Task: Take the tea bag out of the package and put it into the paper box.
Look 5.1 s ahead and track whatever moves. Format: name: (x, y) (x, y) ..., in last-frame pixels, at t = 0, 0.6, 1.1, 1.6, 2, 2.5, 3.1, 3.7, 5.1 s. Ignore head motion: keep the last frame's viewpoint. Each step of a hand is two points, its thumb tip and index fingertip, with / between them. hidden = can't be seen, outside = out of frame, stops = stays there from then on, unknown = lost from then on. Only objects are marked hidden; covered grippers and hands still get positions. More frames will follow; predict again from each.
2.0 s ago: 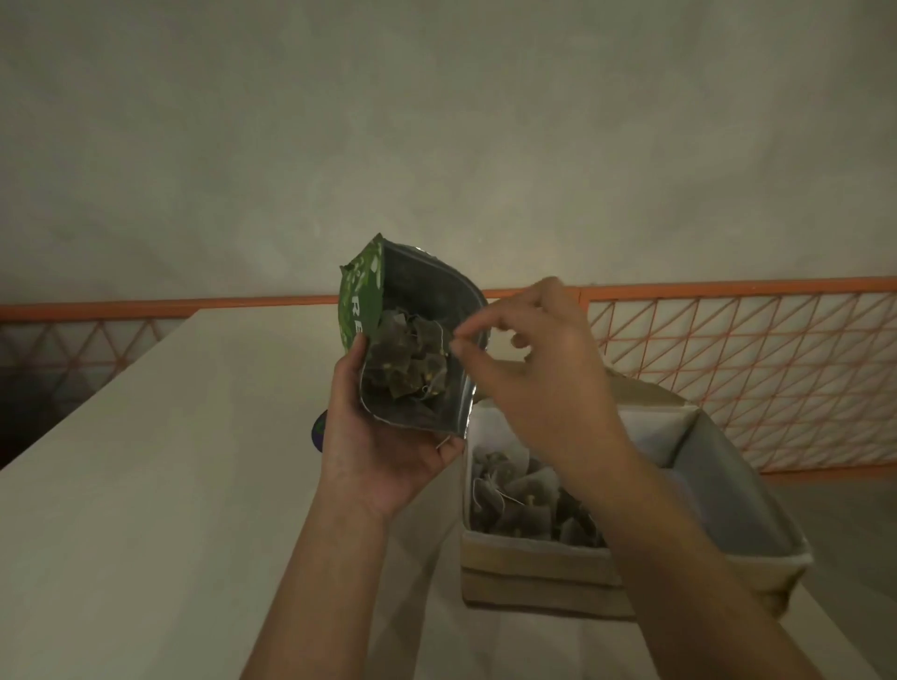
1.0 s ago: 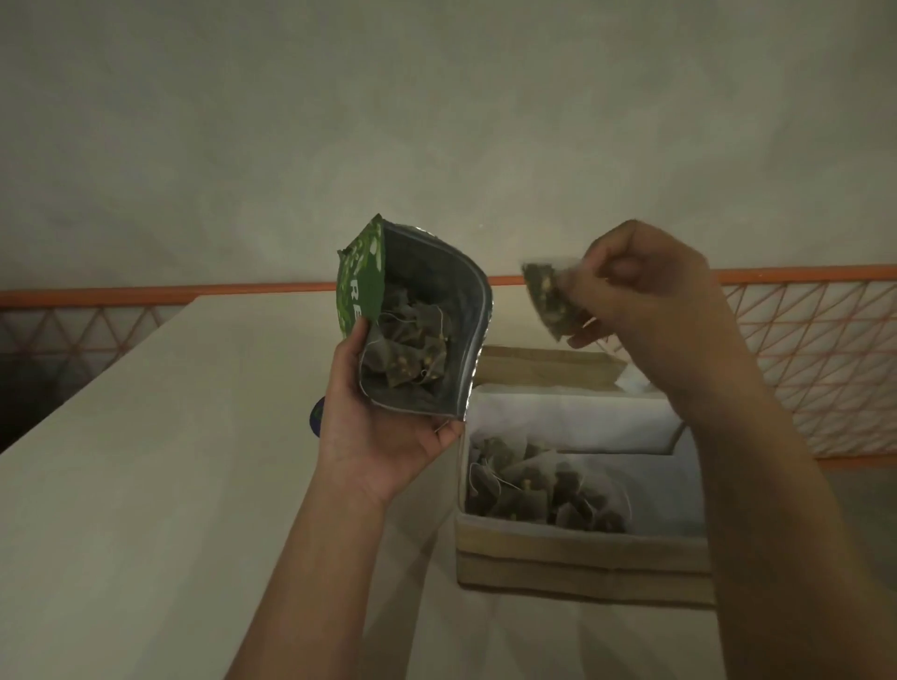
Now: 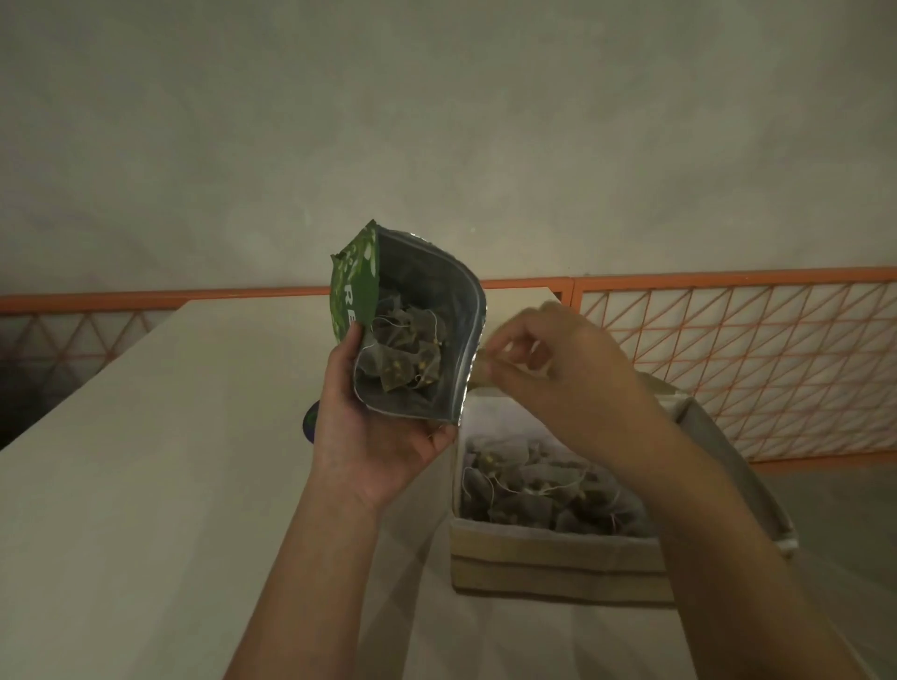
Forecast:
green foil tea pouch: (408, 322) (393, 318) (405, 324) (408, 323) (406, 324) (389, 308) (403, 323) stops
pyramid tea bag: hidden (393, 360) (522, 370) (501, 484) (517, 486) (517, 486) (517, 486) hidden hidden
pyramid tea bag: hidden hidden hidden hidden hidden (371, 367) (527, 383) (505, 476) (505, 476)
right hand: (481, 360)/(481, 356) (406, 358)/(411, 347) (491, 372)/(496, 327) (498, 475)/(483, 469) (449, 345)/(441, 336) (374, 354)/(369, 341) (499, 373)/(509, 349) (502, 371)/(495, 365) (544, 384)/(540, 376)

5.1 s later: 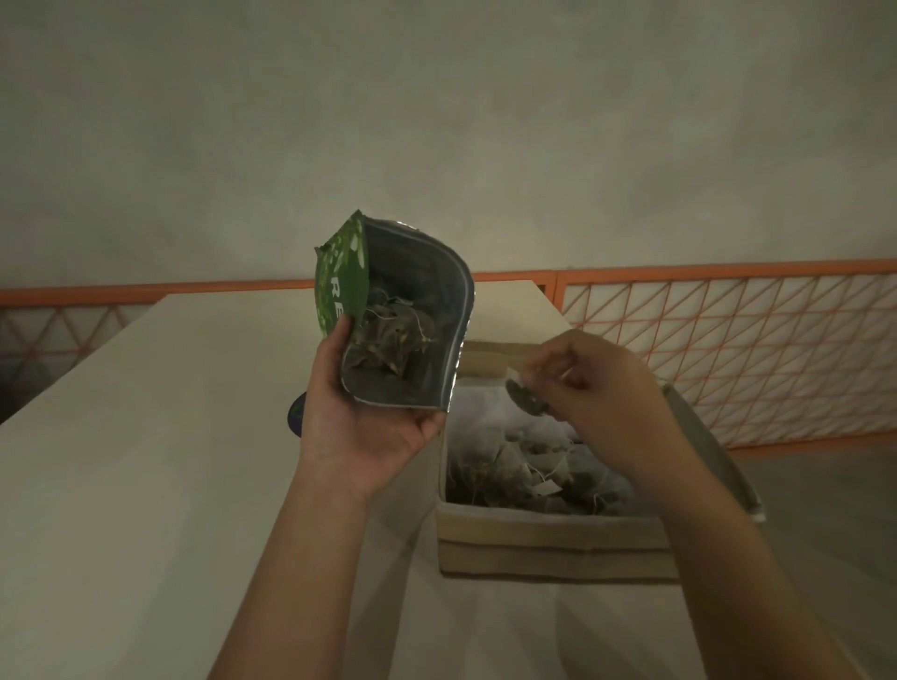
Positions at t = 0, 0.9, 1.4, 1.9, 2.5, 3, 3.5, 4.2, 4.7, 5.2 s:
green foil tea pouch: (394, 313) (395, 315) (372, 318) (372, 316) (391, 340) (397, 337) (409, 331) (421, 333) (411, 330) (413, 331)
pyramid tea bag: (527, 394) (526, 472) (526, 472) (526, 472) (526, 472) (526, 472) (526, 472) (526, 472) hidden hidden
pyramid tea bag: hidden hidden hidden hidden hidden (400, 367) (435, 325) (517, 431) (513, 436) (509, 441)
pyramid tea bag: hidden hidden hidden hidden hidden hidden hidden (430, 365) (424, 365) (537, 303)
left hand: (354, 318)/(421, 319) (352, 314)/(420, 318) (331, 306)/(403, 308) (341, 309)/(407, 308) (353, 334)/(420, 338) (356, 333)/(419, 335) (363, 325)/(425, 330) (369, 327)/(429, 327) stops
right hand: (529, 371)/(525, 364) (445, 276)/(470, 201) (402, 237)/(385, 219) (423, 249)/(407, 226) (430, 295)/(422, 259) (417, 353)/(422, 344) (536, 220)/(549, 223) (558, 370)/(562, 362) (417, 375)/(438, 344) (556, 291)/(547, 297)

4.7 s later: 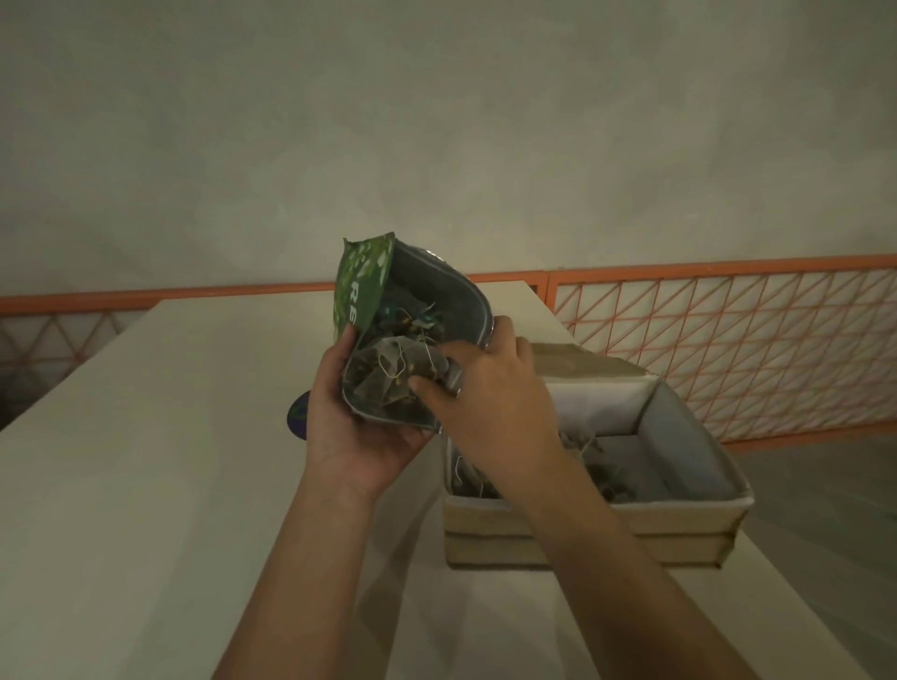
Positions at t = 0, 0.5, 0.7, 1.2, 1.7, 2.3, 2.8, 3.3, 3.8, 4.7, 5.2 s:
pyramid tea bag: (419, 365) (526, 303) (566, 343) (550, 390) (523, 467) hidden hidden hidden hidden hidden hidden
pyramid tea bag: hidden (435, 318) (440, 411) (495, 465) (495, 465) hidden hidden hidden hidden hidden hidden
pyramid tea bag: hidden hidden hidden hidden hidden (397, 381) (392, 381) (579, 326) (495, 476) stops
pyramid tea bag: hidden hidden hidden hidden hidden hidden hidden hidden hidden (543, 350) (577, 458)
right hand: (413, 374)/(432, 344) (543, 292)/(535, 297) (589, 321)/(573, 325) (564, 369)/(555, 359) (518, 476)/(522, 467) (454, 366)/(459, 352) (402, 375)/(414, 372) (604, 300)/(597, 294) (438, 350)/(433, 345) (563, 327)/(563, 326) (563, 390)/(560, 382)

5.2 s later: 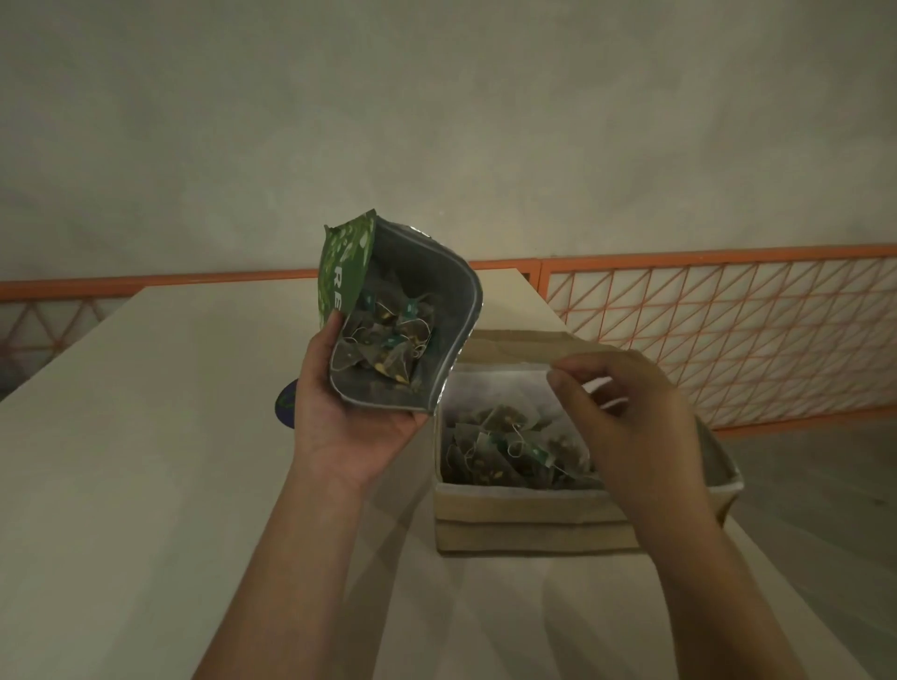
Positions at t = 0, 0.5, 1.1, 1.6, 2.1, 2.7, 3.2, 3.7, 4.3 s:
pyramid tea bag: (394, 363) (392, 362) (542, 292) (543, 380) hidden hidden hidden hidden hidden
pyramid tea bag: hidden hidden hidden hidden (368, 345) (362, 348) (545, 344) hidden hidden
right hand: (555, 376)/(552, 368) (403, 363)/(403, 346) (574, 280)/(572, 277) (566, 363)/(564, 360) (392, 335)/(385, 323) (376, 335)/(379, 334) (553, 347)/(571, 332) (525, 348)/(525, 330) (398, 298)/(396, 298)

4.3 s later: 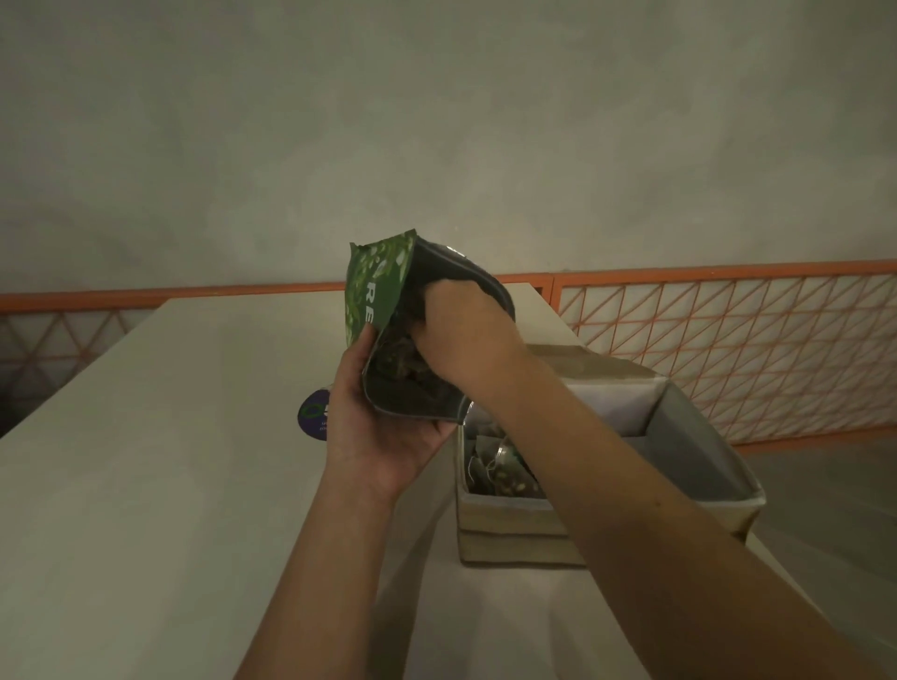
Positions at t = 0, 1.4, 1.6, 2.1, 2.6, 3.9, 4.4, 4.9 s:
green foil tea pouch: (409, 320) (425, 325) (425, 325) (411, 313) (422, 318) (432, 323) stops
pyramid tea bag: (408, 334) (615, 440) hidden hidden hidden hidden hidden hidden
pyramid tea bag: hidden hidden hidden (401, 355) (416, 376) hidden hidden hidden
pyramid tea bag: hidden hidden hidden hidden hidden (427, 389) (433, 395) (612, 347)
right hand: (423, 314)/(420, 313) (603, 367)/(604, 362) (530, 345)/(529, 340) (415, 345)/(398, 328) (418, 375)/(412, 378) (550, 369)/(546, 352) (431, 406)/(437, 391) (605, 353)/(629, 330)

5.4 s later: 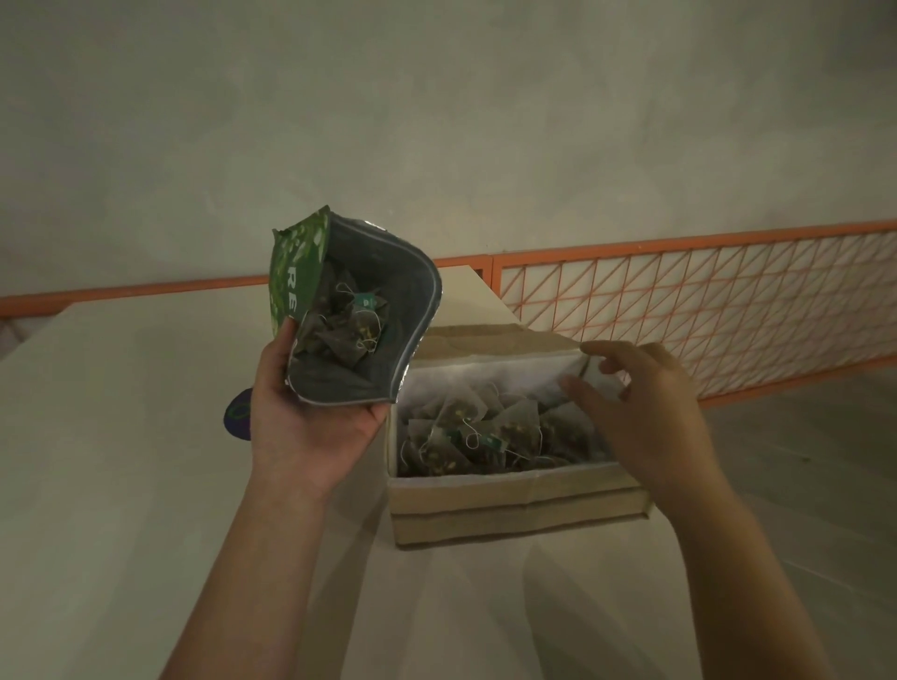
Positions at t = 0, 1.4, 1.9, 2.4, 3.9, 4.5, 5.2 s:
pyramid tea bag: hidden (351, 329) (562, 431) hidden hidden hidden hidden
pyramid tea bag: hidden hidden (356, 339) (357, 340) (343, 336) (499, 383) hidden
right hand: (567, 380)/(579, 348) (366, 322)/(373, 321) (517, 370)/(523, 358) (487, 420)/(476, 399) (353, 307)/(353, 299) (506, 354)/(510, 336) (362, 337)/(350, 322)

